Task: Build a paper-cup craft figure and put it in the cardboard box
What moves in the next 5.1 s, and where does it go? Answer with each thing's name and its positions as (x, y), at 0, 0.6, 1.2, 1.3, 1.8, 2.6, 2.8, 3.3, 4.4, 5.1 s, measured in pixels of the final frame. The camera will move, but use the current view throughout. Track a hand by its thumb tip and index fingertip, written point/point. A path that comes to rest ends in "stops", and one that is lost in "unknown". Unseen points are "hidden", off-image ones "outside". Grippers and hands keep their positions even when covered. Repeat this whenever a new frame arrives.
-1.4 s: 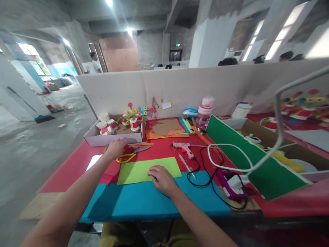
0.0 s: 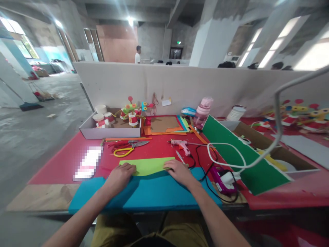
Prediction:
lime green paper sheet: (148, 166) (148, 164) (148, 164) (148, 164) (148, 164) (152, 163) (153, 162) (154, 162) (147, 164) (151, 156)
left hand: (130, 173)/(136, 173) (125, 164)/(123, 167) (125, 164)/(123, 168) (125, 163)/(123, 168) (125, 162)/(123, 167) (132, 169)/(147, 165) (132, 168)/(147, 165) (131, 166)/(147, 166) (132, 186)/(131, 165) (145, 173)/(144, 157)
right hand: (166, 169)/(162, 169) (169, 162)/(171, 161) (170, 161)/(171, 160) (170, 161)/(171, 160) (170, 161)/(171, 159) (171, 161)/(173, 154) (172, 156)/(172, 146) (148, 185)/(149, 164) (157, 173)/(155, 161) (140, 166)/(140, 154)

